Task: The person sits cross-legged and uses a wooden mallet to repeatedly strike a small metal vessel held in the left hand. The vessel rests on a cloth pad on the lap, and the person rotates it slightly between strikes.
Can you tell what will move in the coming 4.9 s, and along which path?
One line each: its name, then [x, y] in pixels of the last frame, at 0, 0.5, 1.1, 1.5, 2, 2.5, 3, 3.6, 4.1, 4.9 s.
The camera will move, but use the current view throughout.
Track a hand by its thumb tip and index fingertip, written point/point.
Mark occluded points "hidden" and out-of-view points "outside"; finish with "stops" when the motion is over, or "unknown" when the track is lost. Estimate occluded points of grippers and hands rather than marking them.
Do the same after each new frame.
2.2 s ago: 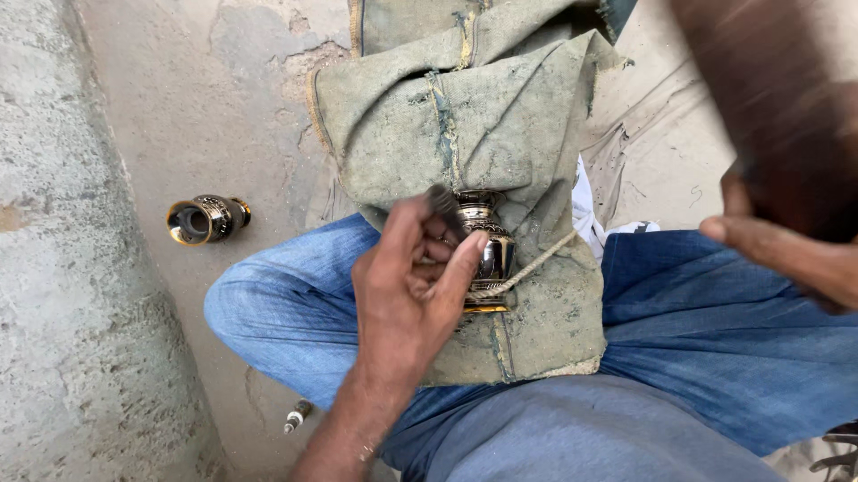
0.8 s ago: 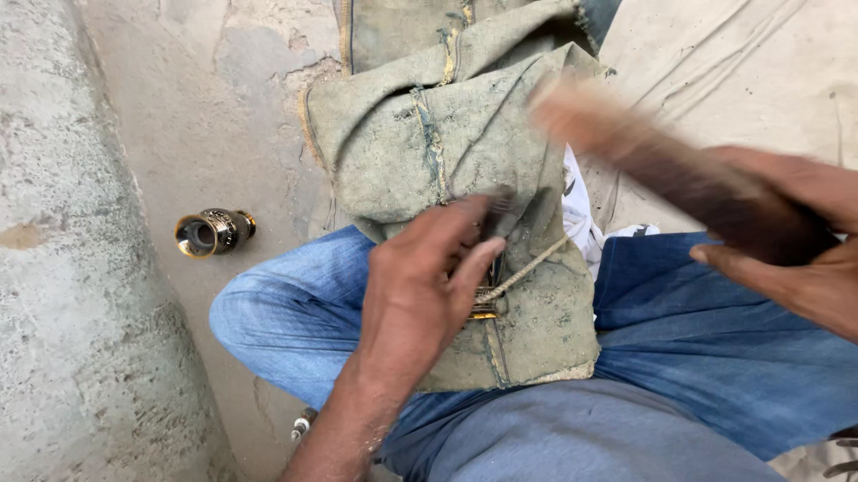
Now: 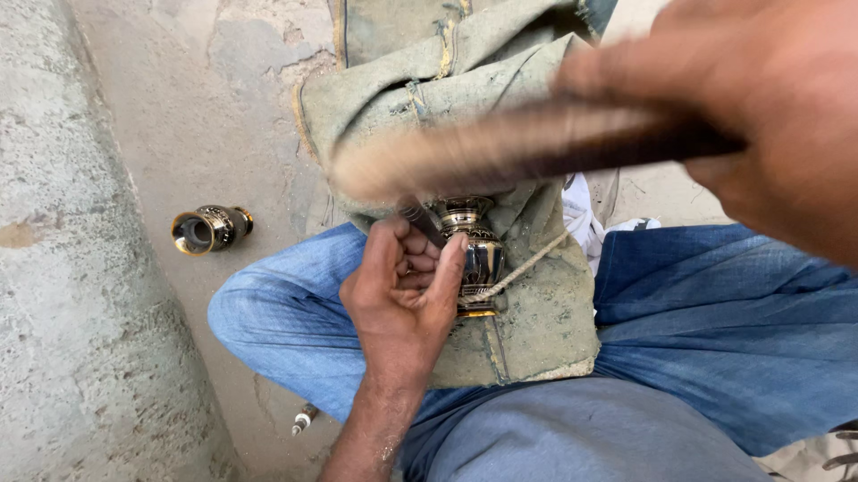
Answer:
wooden mallet stick: [543, 145] [526, 145] [655, 254] [688, 279] [628, 276] [646, 254] [806, 170] [702, 58] [704, 66] [505, 11]
dark metal chisel: [424, 222] [417, 241] [554, 235] [558, 260] [549, 258] [541, 232] [522, 206] [475, 193] [477, 179] [428, 196]
black and gold metal vase: [471, 258] [469, 255] [466, 290] [467, 299] [468, 298] [468, 286] [474, 274] [474, 262] [470, 259] [472, 255]
left hand: [461, 240]/[429, 236] [451, 238]/[418, 235] [530, 257]/[570, 220] [533, 262]/[580, 251] [532, 236]/[567, 249] [519, 264]/[560, 215] [511, 245]/[522, 194] [487, 233]/[467, 180] [483, 221]/[471, 168] [457, 222]/[426, 193]
right hand: [655, 138]/[574, 60] [645, 187]/[600, 84] [606, 327]/[634, 286] [602, 322]/[633, 304] [604, 328]/[627, 307] [642, 334]/[657, 310] [709, 249]/[731, 236] [718, 158]/[744, 141] [717, 177]/[708, 93] [658, 77]/[605, 13]

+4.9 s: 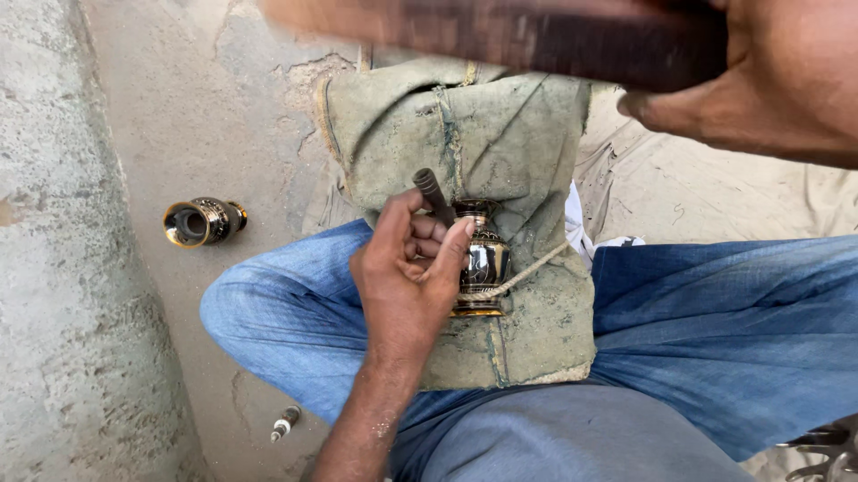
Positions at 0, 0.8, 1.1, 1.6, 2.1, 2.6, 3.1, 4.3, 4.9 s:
wooden mallet stick: [523, 29] [355, 96] [491, 200] [555, 217] [575, 222] [741, 251] [736, 340] [799, 91] [665, 157]
dark metal chisel: [437, 201] [422, 235] [432, 260] [448, 298] [448, 279] [555, 232] [567, 265] [455, 223] [494, 223]
black and gold metal vase: [477, 261] [479, 256] [481, 256] [471, 250] [480, 252] [494, 286] [492, 297] [492, 260] [498, 265]
left hand: [464, 227]/[436, 197] [460, 231]/[437, 248] [455, 229]/[433, 240] [453, 327]/[443, 281] [457, 310]/[446, 270] [527, 271]/[559, 213] [542, 288]/[594, 252] [487, 243]/[460, 225] [512, 260]/[488, 212]
right hand: [661, 103]/[616, 40] [557, 145]/[503, 25] [644, 169]/[554, 78] [555, 287]/[541, 223] [568, 302]/[549, 236] [655, 350]/[673, 299] [665, 388]/[695, 367] [726, 209]/[753, 195] [713, 161]/[678, 108]

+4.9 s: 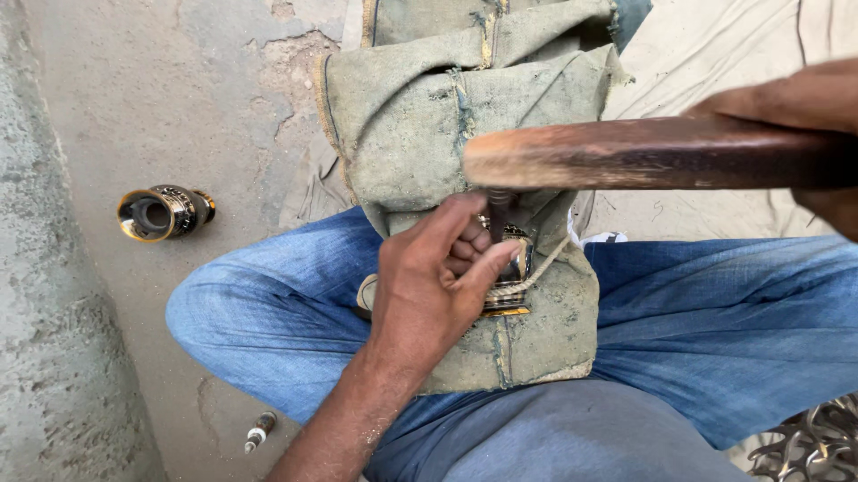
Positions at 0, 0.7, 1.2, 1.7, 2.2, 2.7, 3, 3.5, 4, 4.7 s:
wooden mallet stick: [664, 154] [682, 264] [763, 172] [692, 64] [718, 278] [682, 271] [678, 208] [677, 132] [586, 47] [648, 146]
dark metal chisel: [497, 218] [575, 267] [460, 174] [483, 186] [576, 232] [561, 239] [541, 215] [485, 189] [446, 205] [506, 193]
black and gold metal vase: [501, 261] [504, 298] [495, 255] [500, 256] [498, 283] [498, 281] [501, 268] [499, 261] [496, 258] [500, 264]
left hand: [516, 256]/[492, 206] [544, 290]/[587, 259] [479, 211]/[464, 157] [504, 225]/[485, 176] [547, 265]/[596, 216] [537, 267]/[574, 229] [533, 252]/[545, 197] [506, 227]/[489, 191] [482, 224]/[452, 213] [515, 238]/[498, 187]
right hand: [711, 158]/[678, 105] [676, 275]/[699, 259] [664, 252]/[684, 228] [673, 193]/[693, 127] [642, 354]/[667, 325] [662, 345]/[693, 327] [710, 274]/[727, 214] [706, 188]/[690, 107] [679, 97]/[637, 12] [696, 196]/[662, 143]

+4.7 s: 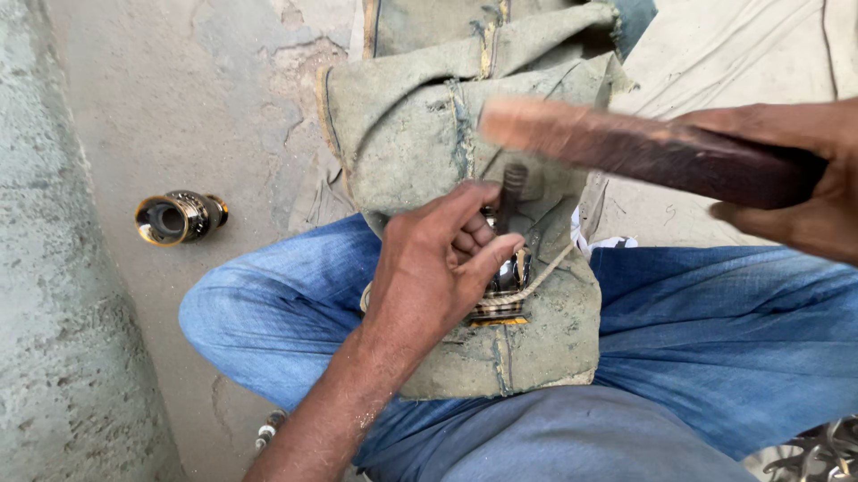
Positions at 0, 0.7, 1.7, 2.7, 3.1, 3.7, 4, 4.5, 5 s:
wooden mallet stick: [657, 151] [675, 267] [697, 130] [700, 14] [461, 32] [617, 112] [776, 130] [758, 44] [535, 67]
dark metal chisel: [508, 201] [556, 253] [529, 204] [439, 204] [442, 204] [510, 187] [539, 198] [440, 193] [436, 203]
black and gold metal vase: [501, 272] [498, 297] [499, 267] [502, 264] [500, 265] [506, 267] [505, 270] [498, 261] [505, 261]
left hand: [517, 246]/[500, 194] [534, 288]/[556, 246] [521, 249]/[535, 187] [479, 221]/[441, 213] [480, 221]/[446, 210] [517, 230]/[505, 179] [534, 240]/[538, 180] [469, 212]/[451, 197] [469, 220]/[444, 197]
right hand: [707, 203]/[671, 148] [689, 311]/[709, 268] [714, 222]/[702, 154] [640, 96]/[632, 31] [619, 91]/[579, 46] [702, 169]/[660, 86] [728, 245]/[739, 188] [740, 158]/[768, 116] [670, 82]/[571, 8]

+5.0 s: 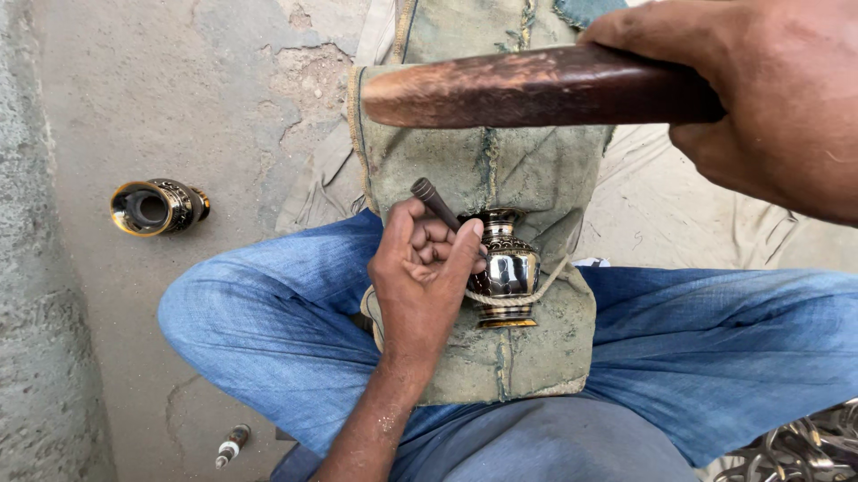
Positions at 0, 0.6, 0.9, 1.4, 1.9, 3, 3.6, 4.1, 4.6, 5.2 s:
wooden mallet stick: [550, 88] [525, 124] [509, 97] [556, 73] [641, 166] [748, 229] [674, 266] [652, 269] [607, 288] [708, 294]
dark metal chisel: [441, 209] [459, 205] [473, 201] [490, 206] [507, 219] [539, 260] [555, 218] [561, 248] [567, 278] [563, 232]
black and gold metal vase: [505, 269] [507, 270] [507, 271] [507, 274] [506, 275] [501, 281] [483, 276] [478, 285] [480, 312] [500, 286]
left hand: [473, 227]/[448, 203] [488, 227]/[463, 203] [499, 233]/[478, 199] [506, 243]/[488, 198] [516, 260]/[497, 207] [525, 286]/[538, 243] [534, 252]/[550, 204] [532, 274]/[578, 232] [556, 252]/[580, 271] [549, 266]/[572, 218]
right hand: [668, 113]/[590, 38] [640, 104]/[546, 75] [603, 116]/[536, 63] [625, 155]/[586, 53] [695, 213]/[657, 156] [707, 284]/[730, 248] [633, 337]/[656, 286] [583, 343]/[600, 308] [569, 348]/[590, 327] [631, 317]/[652, 299]

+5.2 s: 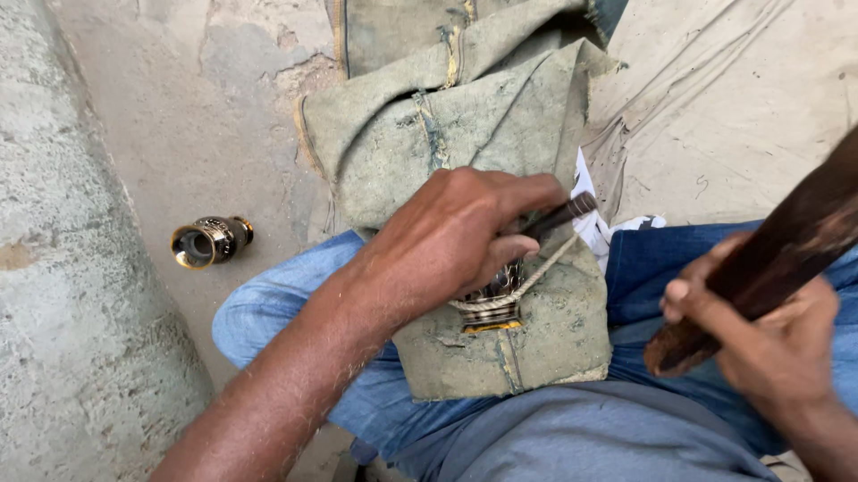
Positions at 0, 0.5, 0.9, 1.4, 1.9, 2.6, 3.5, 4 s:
wooden mallet stick: [778, 254] [673, 126] [594, 134] [616, 125] [807, 153] [710, 258] [806, 258] [675, 74]
dark metal chisel: [555, 218] [523, 198] [472, 206] [457, 225] [544, 196] [578, 251] [552, 227] [492, 207]
black and gold metal vase: [492, 284] [496, 278] [495, 272] [494, 266] [498, 281] [491, 299] [497, 293] [493, 274]
left hand: [544, 257]/[564, 201] [523, 236]/[520, 190] [495, 232]/[469, 201] [491, 233]/[460, 236] [537, 238]/[539, 186] [548, 255]/[593, 232] [540, 262]/[557, 212] [503, 246]/[484, 192]
right hand: [678, 289]/[704, 266] [695, 228]/[694, 142] [677, 162]/[617, 98] [699, 129]/[655, 67] [709, 272]/[714, 231] [642, 335]/[662, 323] [701, 297]/[712, 280] [708, 164]/[698, 74]

